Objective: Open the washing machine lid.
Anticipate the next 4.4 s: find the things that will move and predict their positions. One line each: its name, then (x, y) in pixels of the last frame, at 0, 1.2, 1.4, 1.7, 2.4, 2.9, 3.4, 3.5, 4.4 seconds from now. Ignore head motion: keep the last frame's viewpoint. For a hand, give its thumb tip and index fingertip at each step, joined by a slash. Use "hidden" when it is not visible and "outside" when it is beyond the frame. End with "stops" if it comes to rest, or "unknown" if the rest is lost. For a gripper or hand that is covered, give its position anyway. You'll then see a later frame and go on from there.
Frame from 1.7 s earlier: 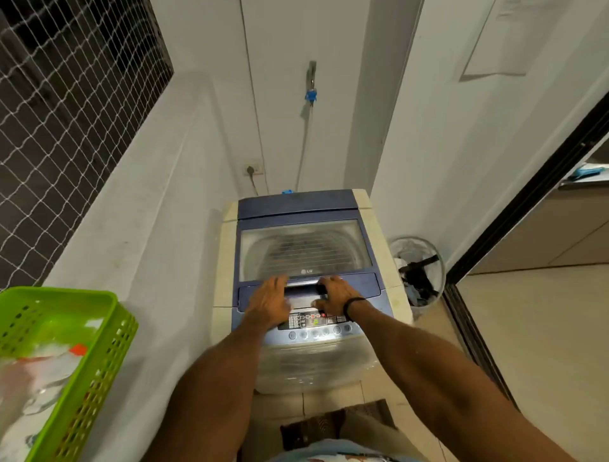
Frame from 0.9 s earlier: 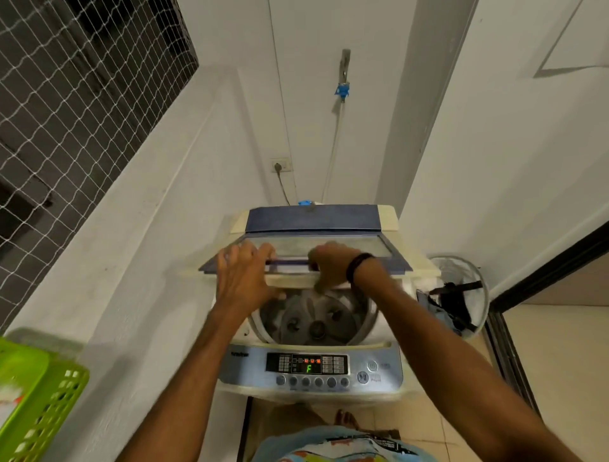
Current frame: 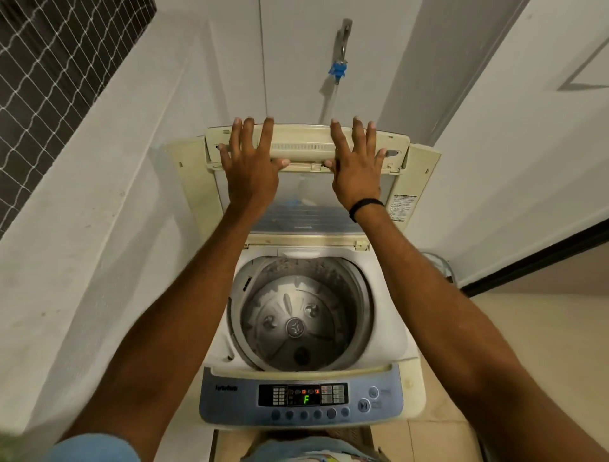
washing machine lid: (304, 186) (337, 246) (341, 279) (327, 262) (322, 210) (310, 189) stops
left hand: (285, 161)/(265, 123) (338, 344)/(295, 328) (353, 269)/(302, 274) (339, 247)/(301, 260) (316, 163)/(258, 151) (302, 131)/(266, 130) (302, 141)/(257, 130) (301, 144)/(255, 131) (314, 163)/(263, 141)
right hand: (332, 163)/(338, 123) (408, 396)/(404, 373) (433, 390)/(429, 364) (434, 337)/(449, 305) (423, 181)/(418, 179) (411, 148)/(408, 150) (407, 168)/(418, 151) (409, 170)/(424, 153) (405, 183)/(425, 163)

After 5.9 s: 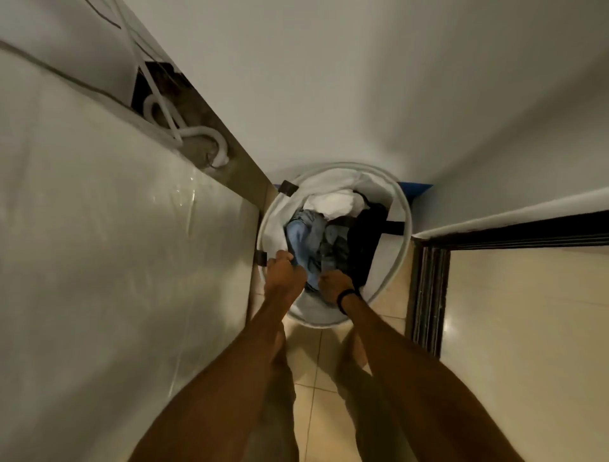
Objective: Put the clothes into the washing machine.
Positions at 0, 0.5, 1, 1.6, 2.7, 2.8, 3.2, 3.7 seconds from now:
blue-grey shirt: (314, 244) (317, 249) (305, 274) (135, 270) hidden hidden outside outside
left hand: (299, 268)/(290, 258) (304, 263)/(302, 276) (273, 255)/(285, 265) unknown
right hand: (322, 277)/(322, 282) (345, 270)/(342, 271) (333, 324)/(321, 333) (148, 237)/(186, 241) unknown

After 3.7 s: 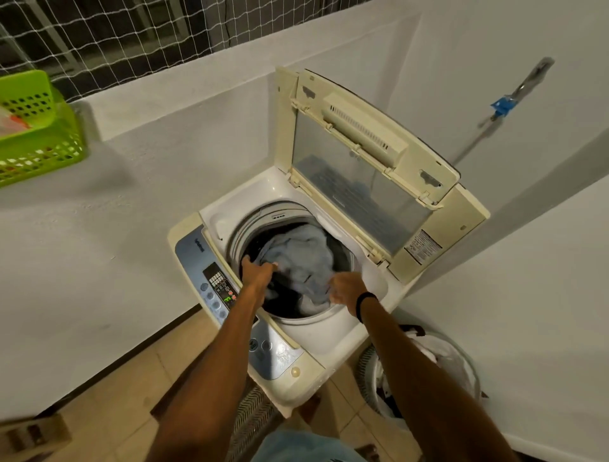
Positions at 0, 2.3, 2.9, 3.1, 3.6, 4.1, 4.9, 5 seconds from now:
blue-grey shirt: (300, 260) hidden hidden hidden hidden hidden (353, 356) hidden
black garment: hidden (413, 398) (402, 394) (405, 389) (409, 380) (441, 374) (523, 222) (526, 197)
grey laundry basket with black straps: (419, 376) (407, 384) (404, 378) (411, 384) stops
left hand: (279, 267)/(256, 259) (423, 403)/(418, 398) (409, 384)/(407, 383) (417, 381)/(423, 380) (431, 372)/(442, 378) (448, 375)/(445, 360) (485, 299)/(461, 270) (451, 255)/(453, 236)
right hand: (332, 286)/(331, 283) outside outside outside (424, 395)/(435, 390) (495, 403)/(489, 389) outside outside

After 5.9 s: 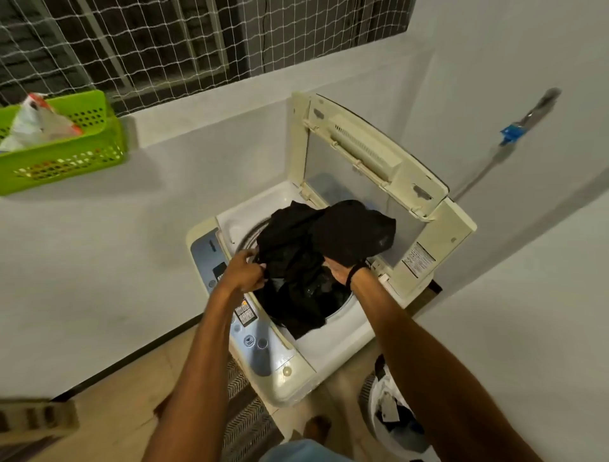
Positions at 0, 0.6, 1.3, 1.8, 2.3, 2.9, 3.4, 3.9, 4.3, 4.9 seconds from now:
black garment: (309, 252) (301, 299) stops
white garment: (423, 388) (423, 388) (423, 388) (416, 383) (424, 386) (491, 416) (485, 406) (427, 313) (350, 223) (299, 282)
left hand: (264, 274)/(260, 256) (304, 281)/(286, 276) (413, 377)/(411, 372) (402, 393)/(401, 389) (402, 398)/(395, 390) (481, 405)/(482, 404) (496, 384)/(505, 385) (385, 257)/(395, 248) (297, 198)/(314, 205) (285, 265)/(291, 252)
right hand: (319, 258)/(319, 253) (350, 294)/(346, 289) (433, 407)/(431, 412) (418, 395)/(419, 380) (449, 387)/(444, 387) (545, 405)/(545, 407) (537, 414)/(547, 397) (467, 324)/(468, 311) (393, 224)/(389, 209) (297, 263)/(315, 269)

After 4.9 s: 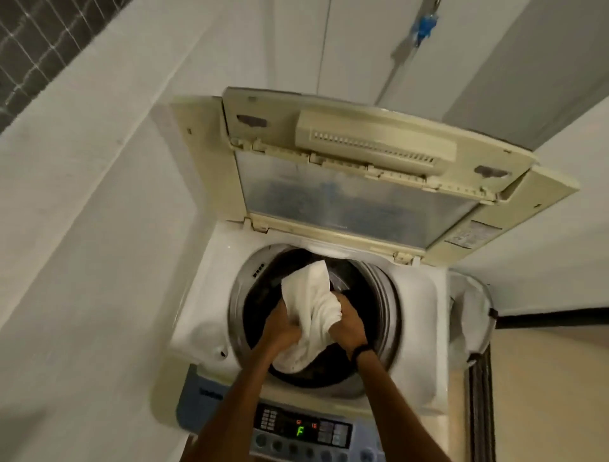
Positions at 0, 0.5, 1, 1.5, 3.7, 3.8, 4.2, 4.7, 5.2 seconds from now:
black garment: (328, 362) (332, 298) (368, 337) (368, 337) (368, 337) (368, 337) (368, 337) hidden hidden
white garment: (307, 314) (295, 306) (299, 324) (299, 324) (299, 324) (299, 324) (299, 324) hidden hidden
white garment: (447, 319) (447, 319) (447, 319) (447, 319) (493, 279) (455, 278) (357, 273) (305, 311) (273, 315)
left hand: (297, 320)/(284, 297) (314, 327)/(304, 307) (453, 359)/(457, 342) (490, 338)/(492, 334) (584, 371)/(552, 304) (498, 393)/(458, 303) (397, 351)/(346, 265) (299, 338)/(273, 297) (365, 302)/(355, 288)
right hand: (316, 313)/(330, 298) (332, 329)/(335, 316) (472, 366)/(465, 355) (515, 365)/(506, 361) outside/(595, 329) (574, 324)/(517, 310) (399, 289)/(371, 282) (334, 322)/(338, 321) (403, 310)/(397, 307)

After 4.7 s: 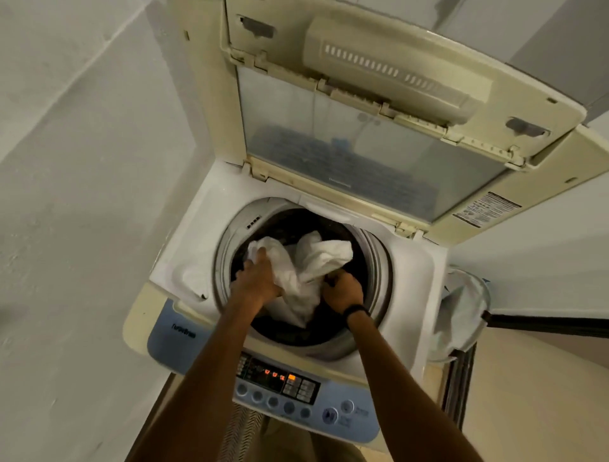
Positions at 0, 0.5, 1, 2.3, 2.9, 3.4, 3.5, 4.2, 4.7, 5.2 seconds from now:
white garment: (297, 274) (265, 273) (265, 273) (265, 273) (265, 273) (265, 273) (265, 273) hidden hidden hidden
light blue and navy clothes: (413, 309) (413, 309) (413, 309) hidden hidden (317, 297) (311, 295) (368, 282) hidden hidden
left hand: (283, 293)/(263, 250) (356, 267)/(349, 251) (494, 318)/(490, 308) unknown
right hand: (322, 284)/(326, 285) (395, 281)/(390, 278) (465, 333)/(467, 337) unknown

